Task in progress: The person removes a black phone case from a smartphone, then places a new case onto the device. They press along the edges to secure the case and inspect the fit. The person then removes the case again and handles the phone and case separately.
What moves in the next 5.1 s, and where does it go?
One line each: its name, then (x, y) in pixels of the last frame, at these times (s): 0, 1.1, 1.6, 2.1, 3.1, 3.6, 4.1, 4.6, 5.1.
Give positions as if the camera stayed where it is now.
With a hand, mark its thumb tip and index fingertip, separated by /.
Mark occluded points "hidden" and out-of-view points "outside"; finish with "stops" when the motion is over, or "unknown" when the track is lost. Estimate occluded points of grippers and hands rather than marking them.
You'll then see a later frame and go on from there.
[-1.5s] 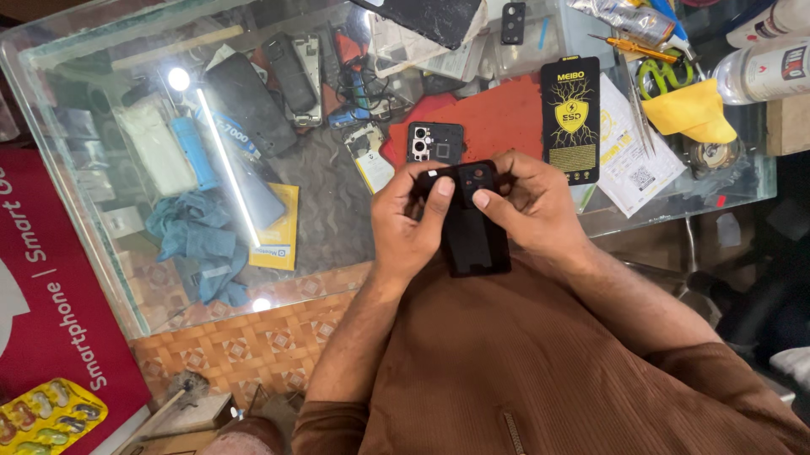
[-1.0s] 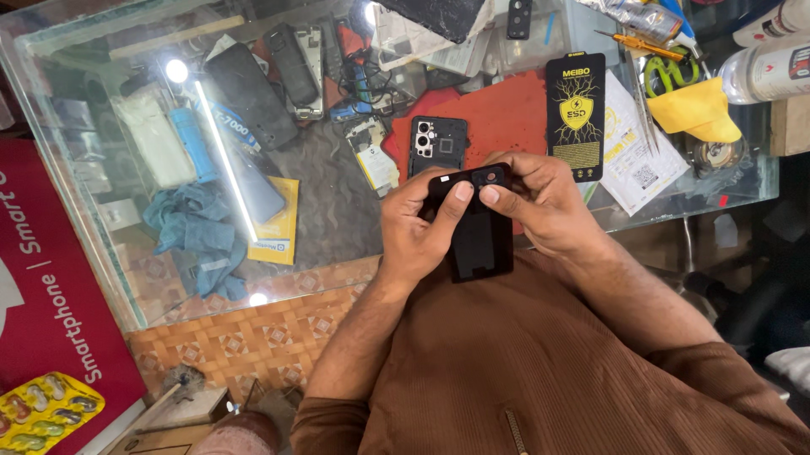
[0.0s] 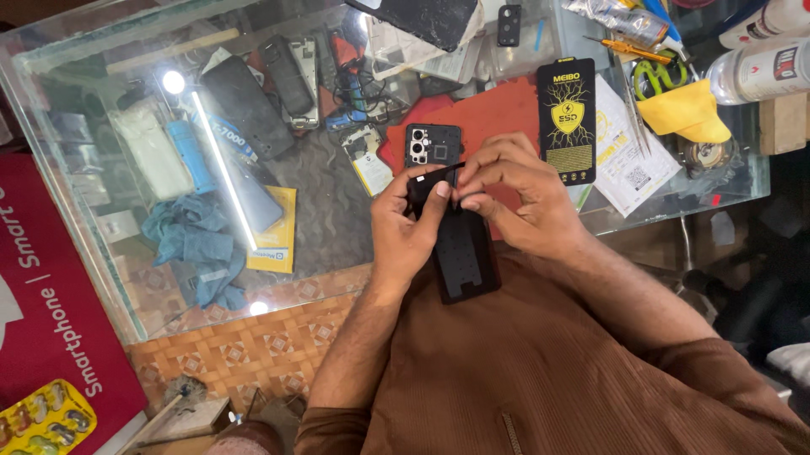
black phone back cover: (457, 236) (457, 228) (454, 232) (454, 228) (415, 221) (409, 225) (392, 219) (375, 224) (377, 234)
small black camera lens cover: (457, 187) (494, 228) (500, 237) (499, 243) (552, 82) (530, 112) (494, 106) (483, 123) (478, 146)
left hand: (444, 185)/(444, 172) (457, 220)/(452, 194) (442, 207)/(443, 193) (444, 207)/(439, 188) (392, 195)/(389, 181) (387, 197)/(387, 187) (371, 183)/(359, 162) (355, 197)/(335, 167) (357, 203)/(351, 188)
right hand: (464, 204)/(468, 191) (512, 221)/(500, 216) (508, 223)/(508, 224) (493, 225)/(504, 238) (547, 84)/(556, 58) (543, 102)/(541, 115) (494, 114)/(493, 96) (494, 127)/(496, 130) (493, 150)/(500, 154)

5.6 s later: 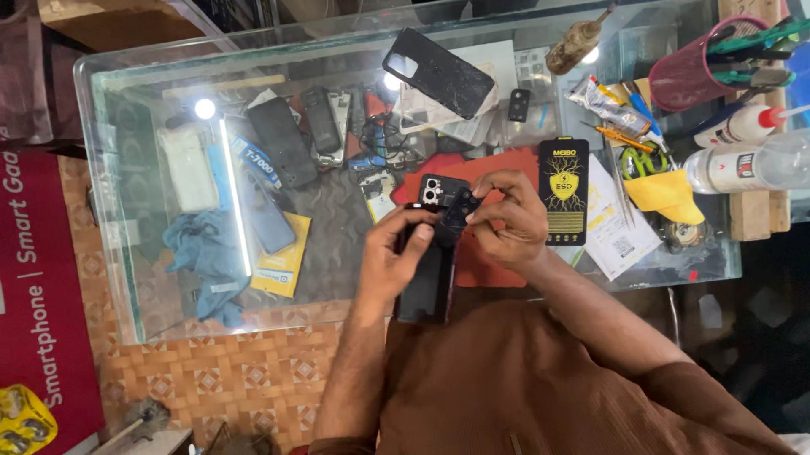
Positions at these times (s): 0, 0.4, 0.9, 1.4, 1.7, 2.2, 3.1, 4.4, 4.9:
black phone back cover: (428, 265) (433, 264) (432, 265) (430, 266) (416, 260) (428, 257) (435, 246) (441, 254) (448, 259)
small black camera lens cover: (456, 215) (441, 205) (440, 204) (453, 230) (434, 228) (455, 213) (544, 162) stops
small black camera lens cover: (519, 105) (519, 105) (519, 105) (519, 105) (519, 105) (519, 105) (519, 105) (462, 217) (467, 225)
left hand: (431, 230)/(433, 221) (440, 220)/(437, 223) (438, 220)/(434, 222) (437, 227)/(429, 228) (417, 223)/(410, 226) (435, 217)/(431, 216) (436, 216)/(413, 179) (437, 219)/(439, 218) (455, 233)/(453, 222)
right hand: (473, 212)/(475, 215) (460, 222)/(452, 213) (467, 203)/(471, 201) (499, 177)/(485, 185) (518, 162)/(514, 178) (516, 221)/(512, 192) (525, 111)/(533, 76) (472, 215)/(467, 191) (474, 220)/(468, 196)

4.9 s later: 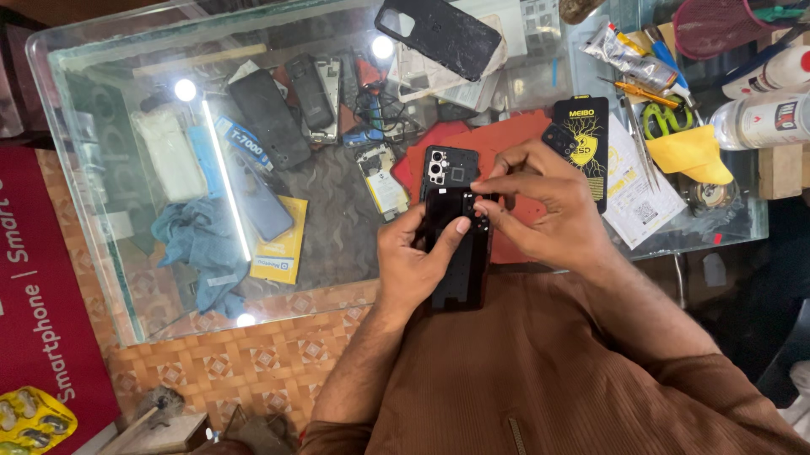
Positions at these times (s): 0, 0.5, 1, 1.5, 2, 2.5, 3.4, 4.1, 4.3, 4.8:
black phone back cover: (457, 250) (458, 248) (451, 232) (457, 215) (524, 181) (557, 178) (496, 191) (457, 203) (457, 202) (454, 224)
black smartphone body: (449, 197) (449, 197) (449, 197) (449, 194) (449, 192) (465, 191) (445, 207) (454, 205) (454, 205) (451, 225)
small black camera lens cover: (476, 211) (478, 210) (459, 192) (453, 169) (545, 133) (582, 141) hidden (443, 181) (443, 182) hidden
left hand: (463, 222)/(460, 209) (470, 227)/(457, 208) (456, 211)/(442, 192) (452, 190)/(438, 170) (473, 200)/(410, 150) (492, 197)/(429, 155) (381, 180)/(451, 156) (476, 228)/(436, 148) (477, 222)/(438, 151) (472, 236)/(422, 155)
right hand: (484, 208)/(477, 182) (485, 201)/(484, 187) (473, 212)/(475, 202) (505, 205)/(441, 227) (565, 187)/(498, 198) (594, 207)/(538, 176) (496, 241)/(504, 175) (462, 255)/(465, 199) (463, 255)/(464, 199) (463, 300)/(465, 208)

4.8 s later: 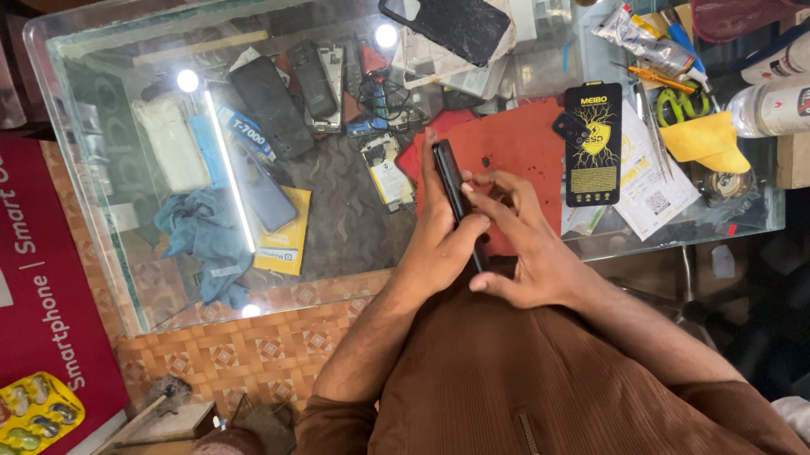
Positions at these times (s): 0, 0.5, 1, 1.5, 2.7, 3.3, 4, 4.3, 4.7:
black phone back cover: (461, 207) (465, 222) (466, 218) (481, 217) (476, 213) (482, 225) (504, 241) (504, 253) (496, 262)
black smartphone body: (457, 209) (463, 223) (463, 219) (478, 218) (474, 214) (481, 225) (504, 241) (504, 253) (496, 262)
left hand: (479, 220)/(427, 136) (481, 236)/(421, 134) (498, 230)/(422, 130) (490, 240)/(431, 124) (497, 250)/(419, 129) (500, 295)/(447, 171) (509, 319)/(504, 226) (504, 323)/(499, 213) (496, 270)/(484, 174)
right hand: (469, 286)/(472, 190) (473, 318)/(471, 215) (474, 312)/(499, 224) (483, 295)/(500, 229) (501, 269)/(498, 233) (527, 266)/(532, 177) (509, 279)/(497, 177) (504, 267)/(491, 184) (509, 197)/(498, 178)

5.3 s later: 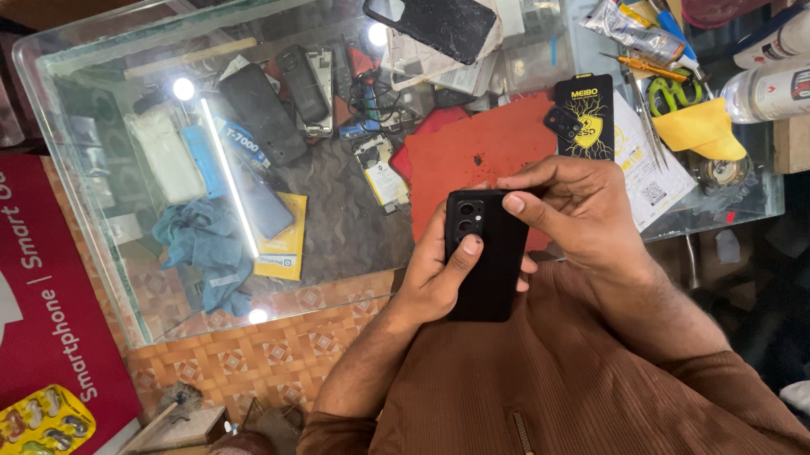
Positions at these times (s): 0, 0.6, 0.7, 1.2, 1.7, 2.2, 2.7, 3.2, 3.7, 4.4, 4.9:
black phone back cover: (486, 255) (481, 243) (482, 252) (476, 248) (470, 249) (409, 210) (407, 194) (423, 177) (420, 178) (423, 178) (442, 193)
black smartphone body: (486, 255) (481, 243) (482, 252) (476, 248) (473, 249) (409, 210) (407, 194) (423, 177) (419, 179) (421, 181) (440, 195)
small black camera lens cover: (468, 220) (461, 237) (460, 234) (454, 218) (464, 189) (357, 173) (361, 167) (369, 137) (373, 133) (382, 139) (404, 156)
left hand: (475, 241)/(486, 192) (480, 251)/(473, 208) (487, 267)/(476, 229) (483, 253)/(470, 190) (482, 232)/(485, 182) (411, 210)/(393, 167) (423, 188)/(391, 151) (420, 177)/(349, 106) (433, 206)/(334, 114) (449, 211)/(345, 123) (483, 251)/(366, 139)
right hand: (514, 201)/(508, 187) (521, 219)/(510, 198) (522, 247)/(512, 219) (516, 206)/(510, 189) (491, 176)/(478, 162) (477, 290)/(478, 263) (483, 259)/(486, 252) (509, 207)/(488, 199) (513, 205)/(496, 196) (479, 270)/(485, 211) (483, 245)/(478, 211)

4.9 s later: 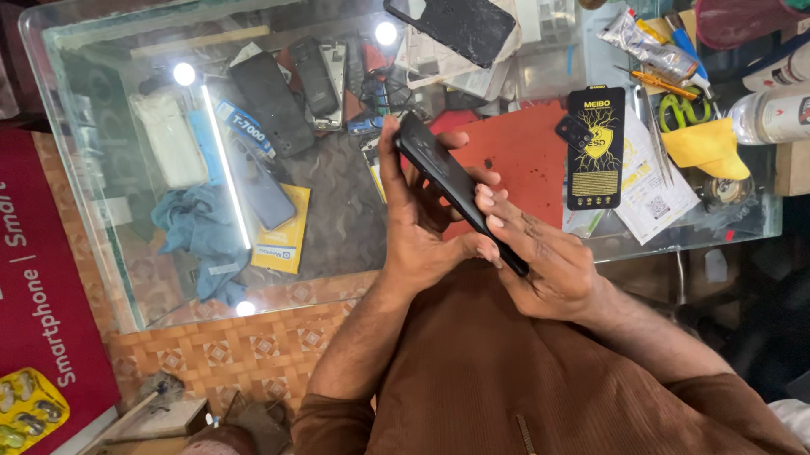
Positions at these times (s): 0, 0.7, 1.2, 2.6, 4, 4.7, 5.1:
black phone back cover: (458, 192) (486, 222) (479, 211) (477, 223) (432, 236) (431, 239) (461, 269)
black smartphone body: (456, 195) (485, 223) (478, 211) (477, 223) (432, 236) (431, 239) (461, 269)
small black camera lens cover: (423, 153) hidden hidden (465, 219) (410, 195) (410, 195) (444, 233)
left hand: (496, 252)/(387, 133) (517, 286)/(435, 146) (516, 288)/(448, 191) (499, 292)/(468, 145) (404, 271)/(463, 167) (398, 272)/(466, 171) (416, 307)/(512, 225)
right hand: (493, 247)/(493, 213) (505, 269)/(499, 213) (505, 279)/(508, 243) (487, 291)/(488, 228) (538, 186)/(537, 178) (518, 199)/(524, 202) (509, 206)/(490, 191)

